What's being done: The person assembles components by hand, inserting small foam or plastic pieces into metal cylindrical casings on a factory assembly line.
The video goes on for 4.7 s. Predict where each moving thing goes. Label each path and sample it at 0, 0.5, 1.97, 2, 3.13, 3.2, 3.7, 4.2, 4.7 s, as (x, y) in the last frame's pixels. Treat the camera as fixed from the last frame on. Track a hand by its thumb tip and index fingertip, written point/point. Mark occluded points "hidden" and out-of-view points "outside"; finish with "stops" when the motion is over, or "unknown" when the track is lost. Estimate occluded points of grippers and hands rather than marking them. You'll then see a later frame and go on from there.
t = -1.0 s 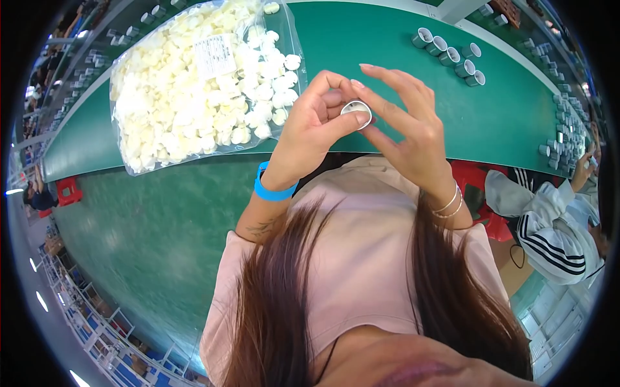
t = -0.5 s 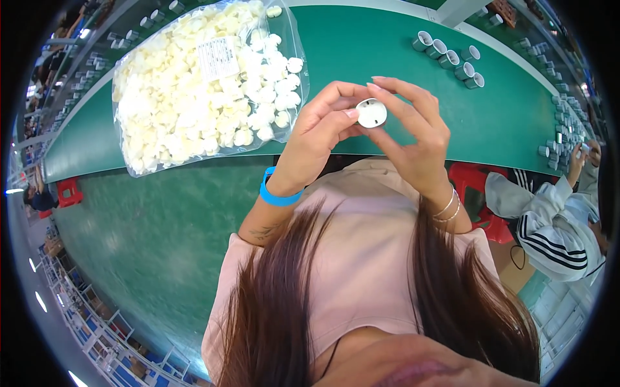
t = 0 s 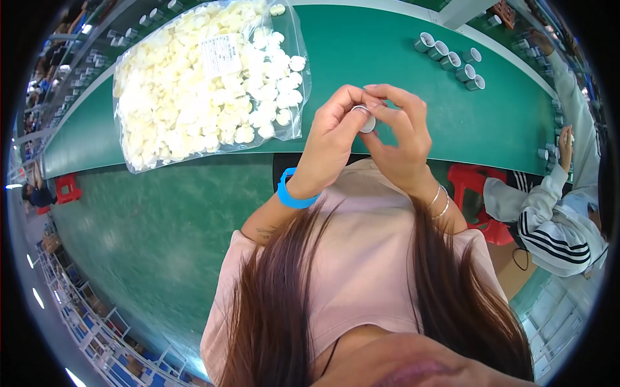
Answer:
metal casing with white cap: (363, 119) (386, 95) outside outside stops
left hand: (365, 108)/(377, 106) (370, 112)/(378, 83) (310, 81)/(305, 61) (301, 77)/(296, 58) (292, 67)/(285, 59) (292, 68)/(284, 60) (293, 67)/(285, 58) (298, 67)/(291, 58) (299, 65)/(292, 57)
right hand: (363, 122)/(370, 106) (379, 115)/(389, 90) outside outside outside unknown

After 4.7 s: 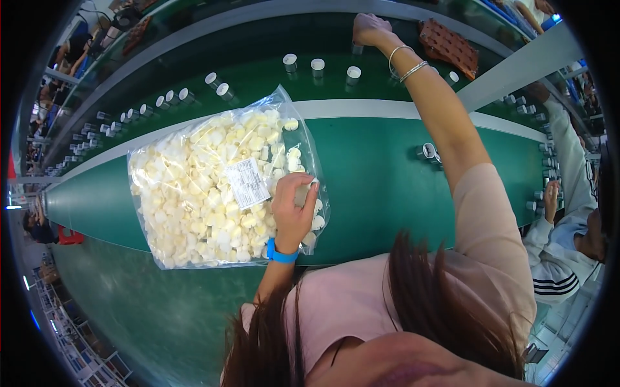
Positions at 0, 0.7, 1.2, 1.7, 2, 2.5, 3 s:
metal casing with recessed white insert: (357, 45) (333, 63) (357, 186) (358, 34) hidden hidden hidden
small white plastic disc: (314, 182) (292, 181) (302, 188) (312, 195) (324, 180) (384, 200) (433, 217)
left hand: (315, 185)/(309, 180) (293, 180)/(303, 169) (315, 187)/(356, 160) (313, 195)/(315, 176) (313, 184)/(322, 159) (407, 219)/(405, 199) (429, 219)/(432, 186)
right hand: (359, 38)/(361, 30) (331, 77)/(333, 38) (359, 212)/(364, 181) (355, 37)/(352, 29) (354, 66)/(350, 48) (415, 227)/(415, 217) (435, 219)/(436, 211)

